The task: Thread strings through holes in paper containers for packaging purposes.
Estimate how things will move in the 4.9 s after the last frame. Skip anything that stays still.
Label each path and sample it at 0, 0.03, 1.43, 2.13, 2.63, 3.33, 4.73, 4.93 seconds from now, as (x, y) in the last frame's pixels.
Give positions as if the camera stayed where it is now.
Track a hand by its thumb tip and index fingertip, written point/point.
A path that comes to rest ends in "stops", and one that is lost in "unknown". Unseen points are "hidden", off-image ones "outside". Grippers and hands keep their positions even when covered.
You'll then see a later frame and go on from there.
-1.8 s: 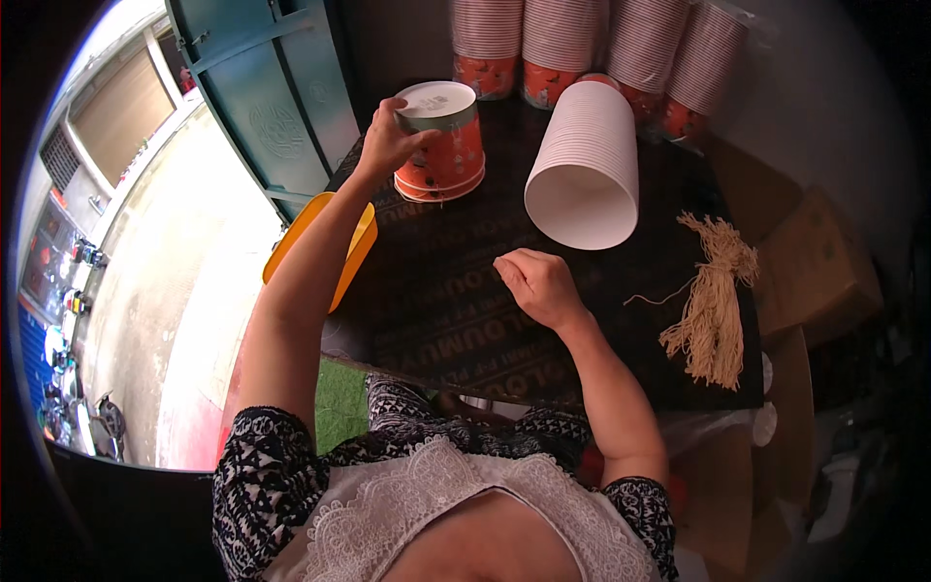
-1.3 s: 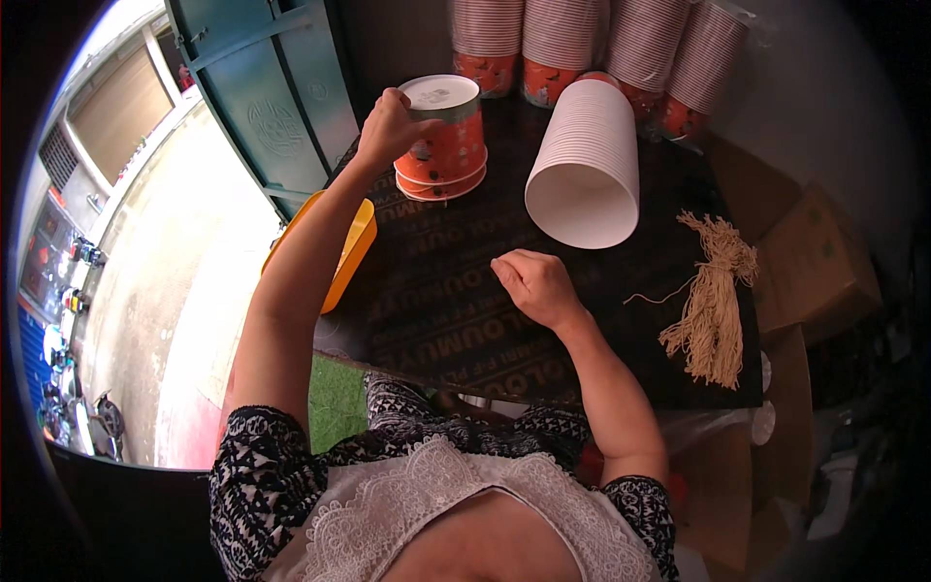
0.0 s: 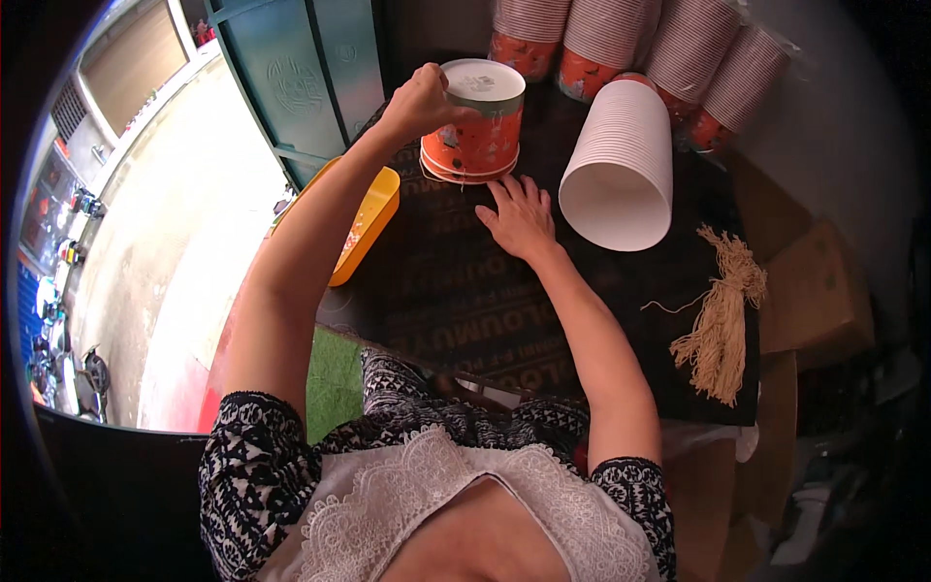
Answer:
orange paper bucket: (615, 204) (615, 204) (615, 204) (615, 204) (615, 204) (601, 203) (575, 232) (573, 227)
left hand: (475, 121)/(439, 86) (476, 120)/(439, 86) (469, 122)/(438, 88) (516, 111)/(518, 93) (514, 91)/(498, 60) (548, 201)/(536, 193) (527, 191)/(538, 189) (518, 182)/(529, 192)
right hand: (480, 212)/(493, 178) (480, 212)/(493, 178) (474, 214)/(490, 183) (485, 207)/(495, 207) (545, 223)/(543, 206) (647, 218)/(664, 222) (666, 242)/(655, 223) (646, 235)/(636, 209)

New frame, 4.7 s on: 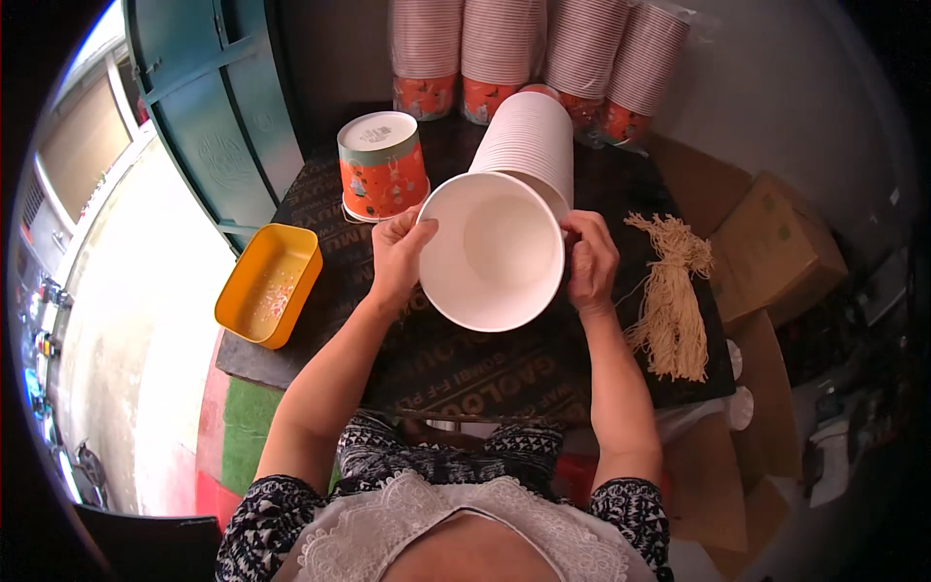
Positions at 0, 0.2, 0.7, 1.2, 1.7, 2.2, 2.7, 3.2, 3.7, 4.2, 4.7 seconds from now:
orange paper bucket: (490, 252) (487, 247) (498, 256) (492, 269) (475, 260) (471, 252) (459, 259) (435, 251) (426, 251) (418, 261) (436, 265)
left hand: (432, 223)/(443, 219) (421, 217)/(435, 223) (436, 247)/(451, 188) (455, 232)/(443, 188) (447, 242)/(440, 206) (474, 302)/(445, 177) (448, 279)/(445, 178) (432, 279)/(447, 231) (435, 296)/(432, 262) (433, 321)/(425, 313) (440, 323)/(433, 315)
right hand: (576, 238)/(564, 223) (555, 236)/(544, 213) (534, 253)/(532, 227) (524, 251)/(519, 231) (520, 251)/(511, 240) (511, 256)/(505, 239) (518, 248)/(510, 244) (503, 253)/(497, 250) (476, 289)/(466, 287) (456, 314)/(458, 299) (463, 324)/(466, 298)

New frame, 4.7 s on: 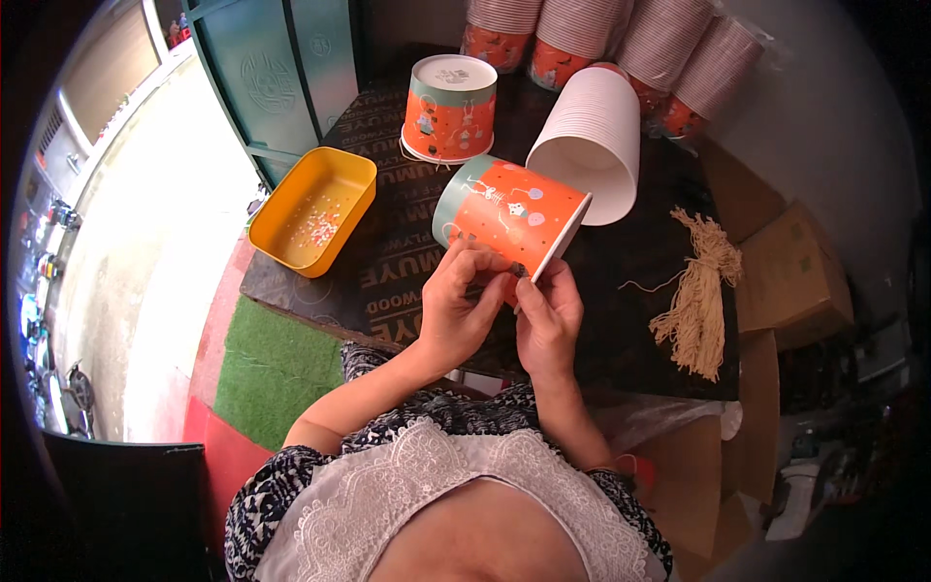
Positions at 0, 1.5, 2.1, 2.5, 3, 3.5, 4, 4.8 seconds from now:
left hand: (503, 275)/(501, 266) (498, 280)/(494, 268) (489, 279)/(488, 268) (335, 198)/(328, 195) (311, 200)/(308, 207) (312, 193)/(307, 198) (293, 192)/(278, 169) (347, 226)/(349, 215)
right hand: (526, 280)/(531, 255) (504, 288)/(513, 271) (510, 288)/(518, 273) (527, 279)/(534, 267) (538, 270)/(544, 261) (525, 258)/(524, 245) (675, 282)/(687, 264) (629, 287)/(633, 276)

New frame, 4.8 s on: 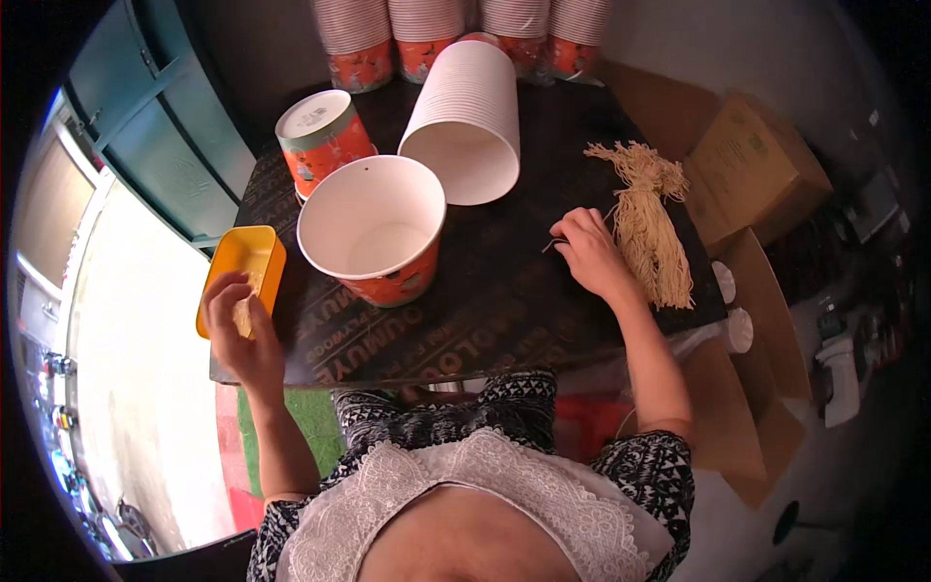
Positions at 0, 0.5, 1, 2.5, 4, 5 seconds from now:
beige string: (607, 215) (528, 266) (463, 313) (507, 290) (504, 289) (518, 280)
left hand: (251, 299)/(247, 289) (310, 304)/(306, 297) (391, 325)/(387, 344) (349, 288)/(346, 282) (362, 282)/(380, 253) (416, 291)/(401, 282)
right hand: (560, 245)/(559, 234) (457, 310)/(464, 306) (401, 323)/(405, 322) (431, 306)/(447, 318) (418, 295)/(432, 299) (438, 291)/(437, 267)

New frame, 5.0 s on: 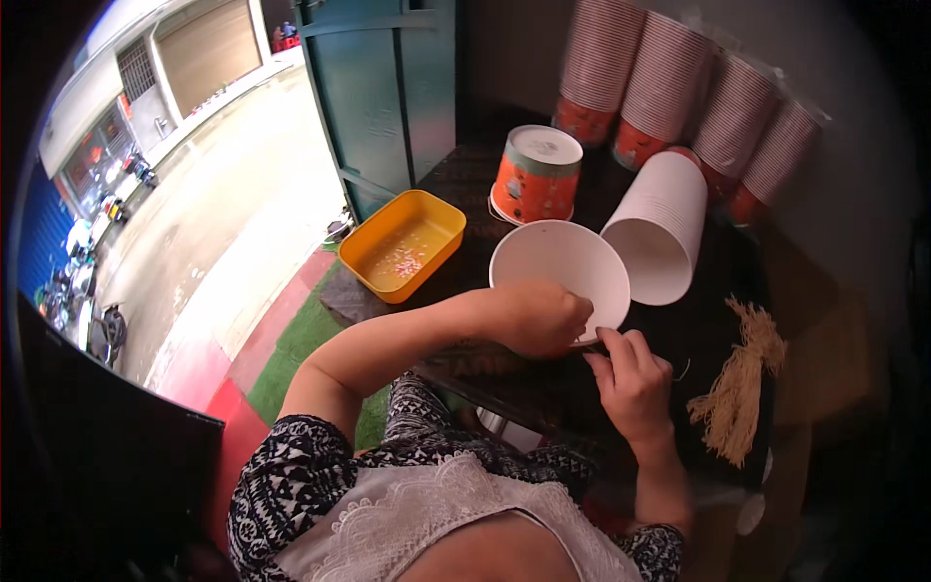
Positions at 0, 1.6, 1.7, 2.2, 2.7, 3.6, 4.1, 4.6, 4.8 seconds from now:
orange paper bucket: (559, 281) (570, 263) (566, 263) (562, 261) (562, 263) (562, 269) stops
beige string: (678, 377) (646, 380) (646, 382) (603, 397) (648, 379) (603, 387) (650, 379) stops
left hand: (574, 343)/(564, 329) (588, 330)/(582, 327) (588, 326)/(582, 324) (588, 313)/(582, 314) (581, 309)/(571, 318) (581, 328)/(577, 320) (583, 320)/(577, 319) (578, 325)/(576, 326) (578, 328)/(575, 329)
right hand: (594, 353)/(607, 335) (589, 339)/(592, 326) (590, 337)/(591, 317) (592, 325)/(598, 306) (585, 344)/(592, 344) (591, 319)/(584, 318) (601, 335)/(597, 317) (593, 328)/(592, 309) (590, 328)/(590, 313)

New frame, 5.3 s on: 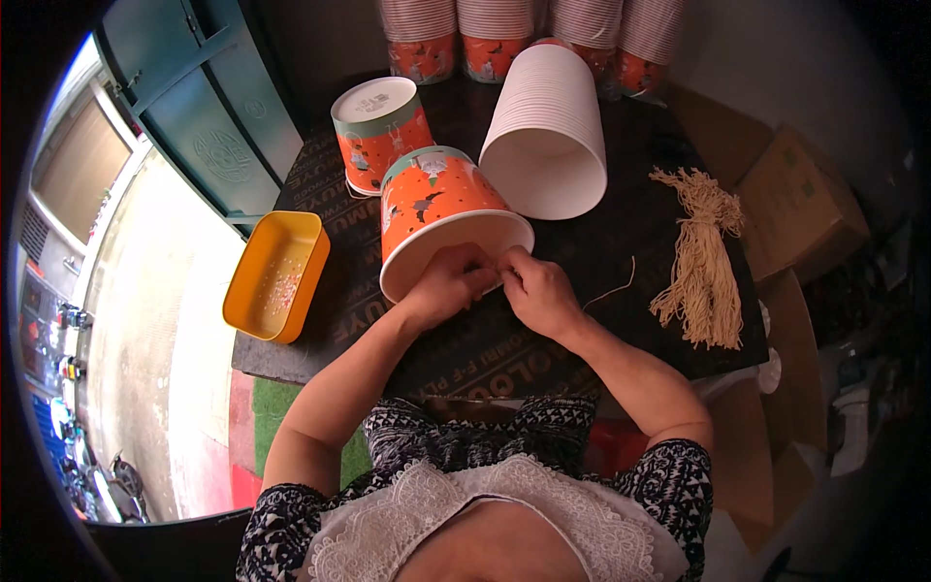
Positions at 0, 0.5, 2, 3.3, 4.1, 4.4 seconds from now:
right hand: (503, 272)/(503, 262) (508, 272)/(500, 243) (499, 278)/(503, 274) (501, 289)/(504, 287) (494, 293)/(500, 291) (496, 293)/(496, 286)

